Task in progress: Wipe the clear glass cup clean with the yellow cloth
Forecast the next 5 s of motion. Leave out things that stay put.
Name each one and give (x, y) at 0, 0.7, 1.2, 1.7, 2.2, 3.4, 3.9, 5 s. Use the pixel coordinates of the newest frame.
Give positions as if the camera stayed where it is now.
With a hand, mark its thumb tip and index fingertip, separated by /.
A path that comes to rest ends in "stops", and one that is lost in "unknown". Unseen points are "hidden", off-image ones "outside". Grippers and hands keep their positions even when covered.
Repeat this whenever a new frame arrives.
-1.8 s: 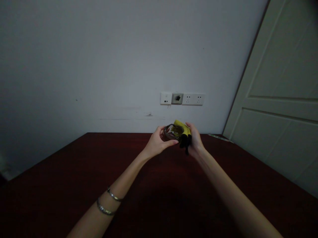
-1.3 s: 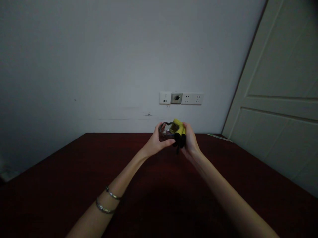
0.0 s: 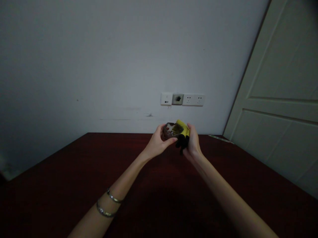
right hand: (187, 124)/(180, 125) (187, 125)/(180, 126) (184, 126)/(178, 128) (183, 125)/(175, 127) (186, 125)/(179, 127) (184, 124)/(175, 127) (179, 123)/(172, 127) (179, 129)/(175, 128)

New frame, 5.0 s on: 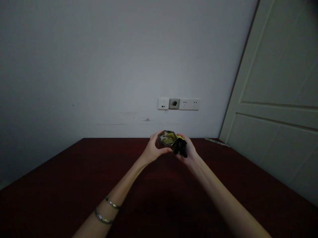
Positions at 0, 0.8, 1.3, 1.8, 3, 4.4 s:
clear glass cup: (167, 139) (164, 140) (165, 141) (165, 143) (163, 143) (160, 140)
yellow cloth with black trim: (180, 143) (179, 144) (178, 145) (177, 149) (174, 152) (158, 169)
left hand: (171, 150)/(164, 132) (170, 153)/(163, 133) (170, 154)/(163, 132) (169, 157)/(165, 133) (166, 155)/(163, 134) (164, 149)/(163, 137)

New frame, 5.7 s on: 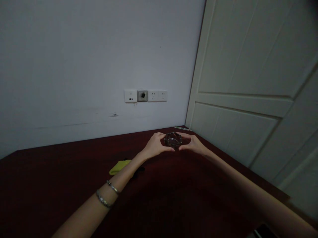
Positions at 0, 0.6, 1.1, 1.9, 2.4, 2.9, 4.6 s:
clear glass cup: (172, 140) (181, 152) (181, 155) (181, 156) (182, 157) stops
left hand: (174, 152)/(171, 139) (183, 162)/(179, 149) (183, 166)/(178, 152) (183, 167)/(178, 154) (181, 171)/(172, 150) (132, 152)/(125, 146) (84, 175)/(79, 170)
right hand: (178, 150)/(174, 134) (187, 162)/(181, 146) (187, 166)/(181, 150) (187, 166)/(181, 152) (188, 166)/(184, 148) (162, 141)/(162, 131) unknown

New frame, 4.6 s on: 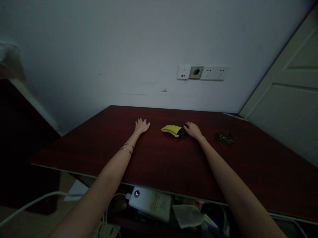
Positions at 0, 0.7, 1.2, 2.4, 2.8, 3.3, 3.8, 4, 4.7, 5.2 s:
clear glass cup: (225, 138) (225, 138) (225, 138) (228, 134) (228, 133) (215, 122) (162, 113) (143, 115) (119, 122) (117, 124)
left hand: (150, 123)/(145, 119) (150, 122)/(146, 119) (153, 119)/(146, 114) (229, 141)/(227, 133) (229, 140)/(227, 133) (213, 129)/(214, 120) (159, 120)/(162, 112) (141, 121)/(144, 112) (119, 128)/(123, 120) (117, 131)/(122, 123)

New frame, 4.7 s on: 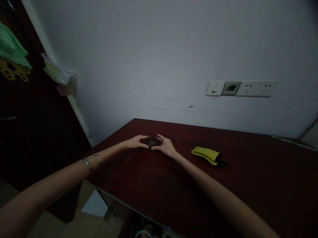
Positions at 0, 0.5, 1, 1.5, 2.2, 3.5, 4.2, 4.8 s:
yellow cloth with black trim: (207, 155) (207, 155) (207, 155) (207, 155) (203, 153) (178, 160) (146, 160) (145, 161)
left hand: (148, 148)/(152, 138) (146, 150)/(150, 141) (147, 151)/(150, 142) (147, 152)/(150, 144) (170, 149)/(171, 141) (168, 170)/(170, 170) (130, 157)/(131, 150) (127, 159)/(134, 156)
right hand: (152, 149)/(156, 133) (150, 151)/(154, 136) (150, 153)/(155, 136) (150, 153)/(155, 137) (208, 158)/(200, 151) (196, 149)/(190, 143) (159, 170)/(157, 166) (163, 173)/(160, 171)

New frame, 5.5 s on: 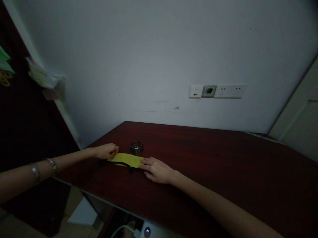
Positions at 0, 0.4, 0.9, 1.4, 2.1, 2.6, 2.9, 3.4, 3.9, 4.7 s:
yellow cloth with black trim: (126, 161) (125, 160) (125, 160) (125, 160) (125, 160) (125, 160) (125, 160) (125, 160) (125, 160) (131, 154)
left hand: (112, 156)/(115, 156) (137, 138)/(139, 138) (186, 147)/(182, 143) (187, 147)/(183, 143) (184, 148)/(181, 144) (183, 149)/(182, 144) (183, 149)/(182, 144) (183, 148)/(183, 142) (141, 131)/(144, 132) (116, 155)/(117, 153)
right hand: (145, 174)/(139, 169) (167, 161)/(164, 151) (204, 152)/(205, 146) (204, 153)/(206, 148) stops

